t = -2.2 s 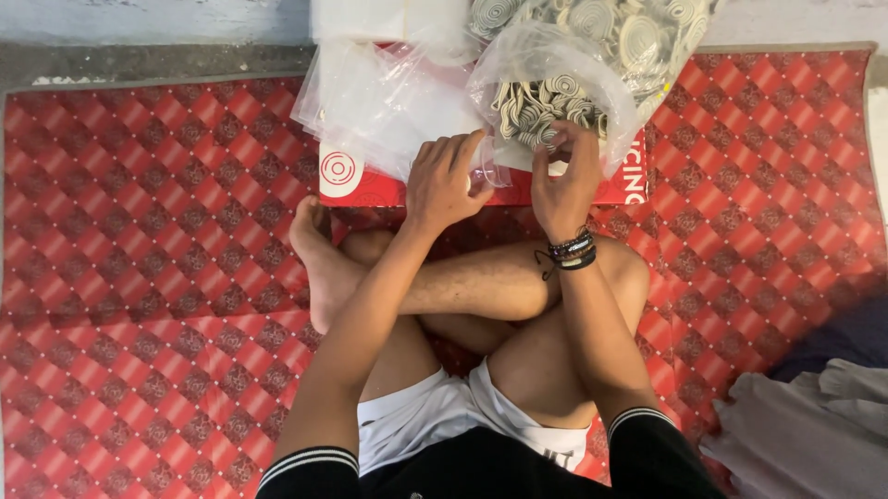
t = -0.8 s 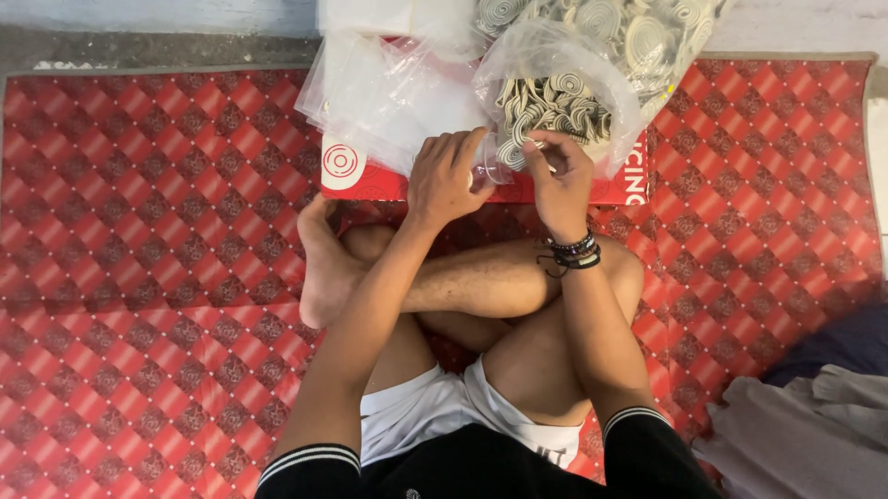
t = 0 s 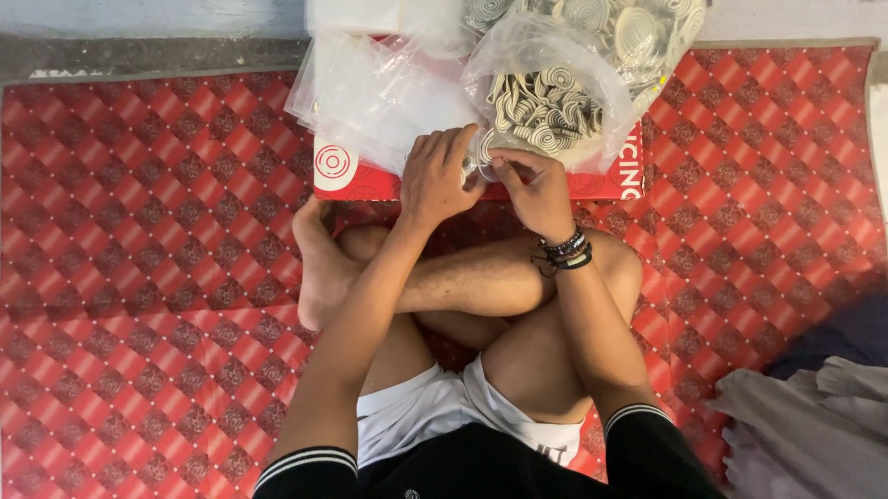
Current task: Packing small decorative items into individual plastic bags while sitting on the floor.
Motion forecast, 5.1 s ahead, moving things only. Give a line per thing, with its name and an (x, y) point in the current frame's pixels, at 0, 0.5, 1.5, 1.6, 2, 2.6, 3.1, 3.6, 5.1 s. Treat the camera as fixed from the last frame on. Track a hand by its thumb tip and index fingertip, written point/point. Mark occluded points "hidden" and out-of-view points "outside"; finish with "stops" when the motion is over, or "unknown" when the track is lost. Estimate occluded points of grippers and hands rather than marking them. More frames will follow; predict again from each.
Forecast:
small clear plastic bag: (462, 154) (461, 156) (464, 157) (464, 157) (467, 158) (472, 161) (485, 143) (476, 159) (471, 156)
cream spiral-patterned disc: (481, 148) (474, 160) (471, 168) (470, 168) hidden hidden hidden hidden hidden
left hand: (483, 170)/(476, 123) (482, 173)/(478, 123) (480, 177)/(481, 125) (477, 178)/(480, 124) (473, 176)/(495, 135) (482, 177)/(515, 137) (494, 183)/(451, 98) (463, 152)/(464, 131) (450, 167)/(462, 124)
right hand: (500, 164)/(490, 156) (504, 155)/(483, 148) (488, 165)/(475, 167) (486, 167)/(474, 169) (484, 176)/(481, 195) (487, 193)/(501, 215) (518, 156)/(511, 181) (498, 182)/(481, 175) (537, 156)/(533, 128)

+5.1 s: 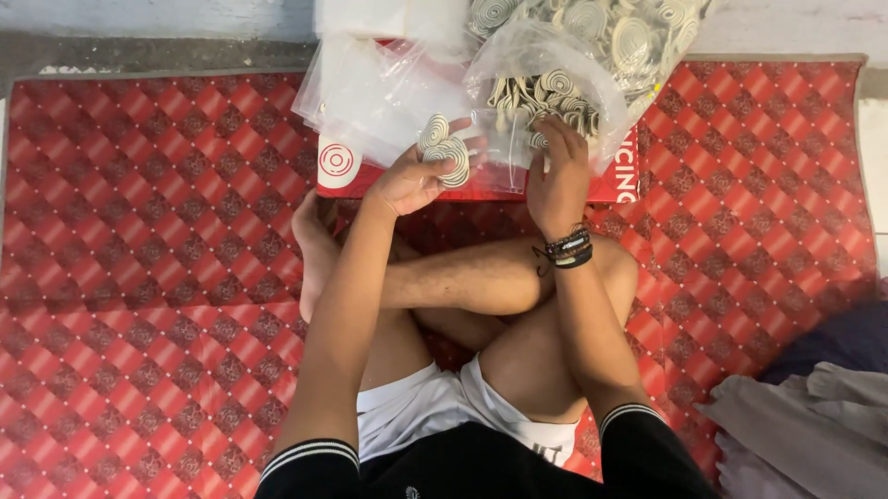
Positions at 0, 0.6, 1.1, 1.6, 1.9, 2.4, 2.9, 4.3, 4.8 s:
cream spiral-patterned disc: hidden hidden hidden (546, 130) (553, 132) (536, 151) (529, 147) (457, 178) (448, 181)
left hand: (454, 162)/(466, 121) (454, 167)/(470, 128) (455, 167)/(470, 130) (453, 165)/(470, 131) (450, 164)/(466, 126) (451, 161)/(462, 125) (435, 136)/(462, 122) (443, 142)/(466, 125) (449, 156)/(467, 129)
right hand: (539, 153)/(536, 125) (524, 151)/(529, 129) (525, 141)/(528, 124) (533, 134)/(548, 107) (539, 132)/(563, 116) (518, 147)/(547, 131) (518, 146)/(546, 125) (513, 173)/(473, 169) (472, 200)/(456, 186)

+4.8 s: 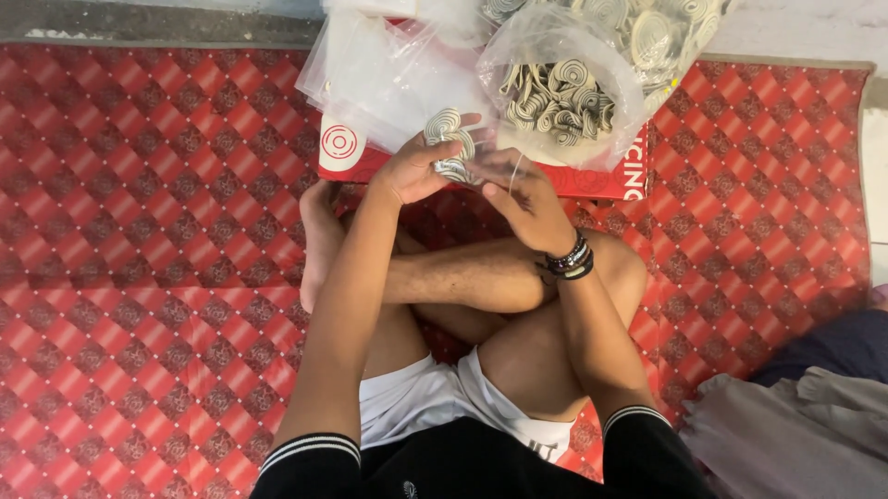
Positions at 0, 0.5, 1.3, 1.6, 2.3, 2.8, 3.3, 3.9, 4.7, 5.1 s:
left hand: (458, 143)/(476, 116) (470, 171)/(491, 127) (469, 165)/(481, 130) (472, 161)/(487, 129) (468, 169)/(489, 132) (468, 169)/(490, 134) (466, 173)/(490, 134) stops
right hand: (484, 188)/(468, 174) (496, 177)/(495, 165) (495, 179)/(493, 158) (490, 183)/(485, 162) (483, 178)/(485, 165) (480, 177)/(478, 168) (478, 187)/(475, 178) (533, 172)/(518, 149) (550, 158)/(568, 120) (547, 166)/(554, 134)

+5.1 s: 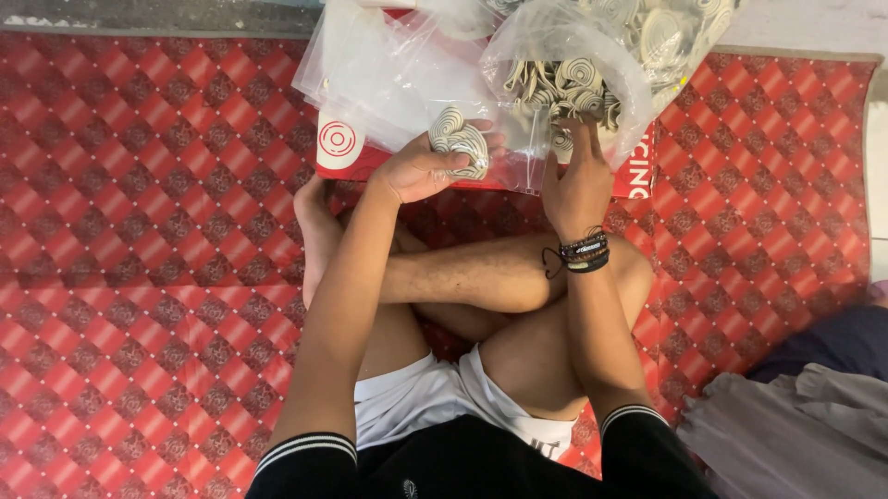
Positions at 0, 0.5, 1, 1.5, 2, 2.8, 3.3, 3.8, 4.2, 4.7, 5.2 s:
small bunch of spiral-patterned discs: hidden hidden hidden (555, 117) (553, 118) (565, 119) (555, 127) (553, 129) (550, 130) (558, 138) (582, 137)
left hand: (467, 160)/(486, 124) (466, 159)/(484, 123) (466, 159)/(485, 123) (465, 158)/(484, 122) (465, 157)/(484, 122) (461, 152)/(477, 113) (456, 143)/(475, 110) (458, 132)/(467, 120) (455, 128)/(465, 118) (457, 130)/(469, 119) (458, 137)/(473, 111)
right hand: (552, 157)/(560, 124) (554, 140)/(555, 117) (560, 131)/(562, 121) (560, 129)/(563, 121) (559, 133)/(559, 125) (571, 126)/(583, 116) (565, 134)/(560, 133) (566, 133)/(555, 136) (567, 133)/(555, 139) (570, 138)/(549, 148) (579, 135)/(590, 131)

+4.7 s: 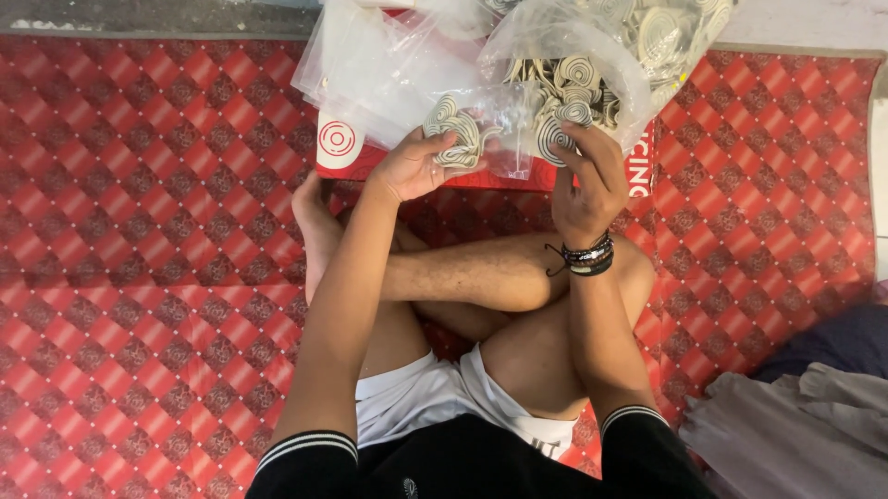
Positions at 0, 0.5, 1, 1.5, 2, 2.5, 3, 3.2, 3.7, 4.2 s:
small bunch of spiral-patterned discs: (558, 136) (582, 134) (570, 143) (582, 147) (561, 132) (509, 133) (504, 144) (501, 145) (496, 151) (497, 151)
left hand: (456, 128)/(468, 117) (457, 136)/(473, 109) (462, 142)/(478, 113) stops
right hand: (570, 135)/(549, 146) (579, 133)/(590, 129) (574, 152)/(587, 139) (577, 154)/(583, 147) (567, 139)/(568, 138) (553, 137)/(552, 130) (548, 150)/(527, 128) (546, 152)/(522, 159) (534, 159)/(512, 148) (529, 162)/(508, 140)

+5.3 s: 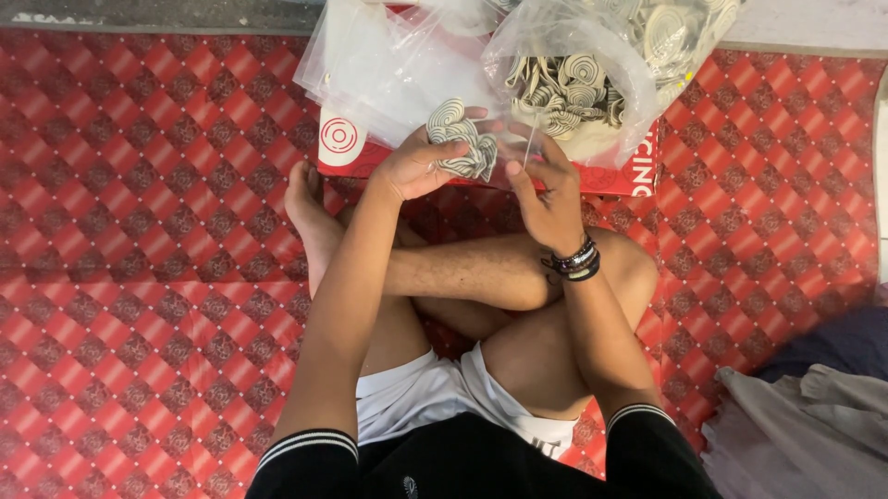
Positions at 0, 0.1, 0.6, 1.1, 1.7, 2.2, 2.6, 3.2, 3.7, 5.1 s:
cream spiral-patterned disc: hidden hidden hidden hidden hidden hidden hidden (557, 127) (559, 121) (539, 147)
right hand: (512, 162)/(495, 156) (513, 160)/(501, 151) (514, 163)/(510, 150) (513, 164)/(506, 141) (484, 184)/(488, 140) (482, 188)/(484, 144) (552, 140)/(559, 129) (548, 142)/(551, 128) (558, 135)/(551, 118) (536, 150)/(540, 143)

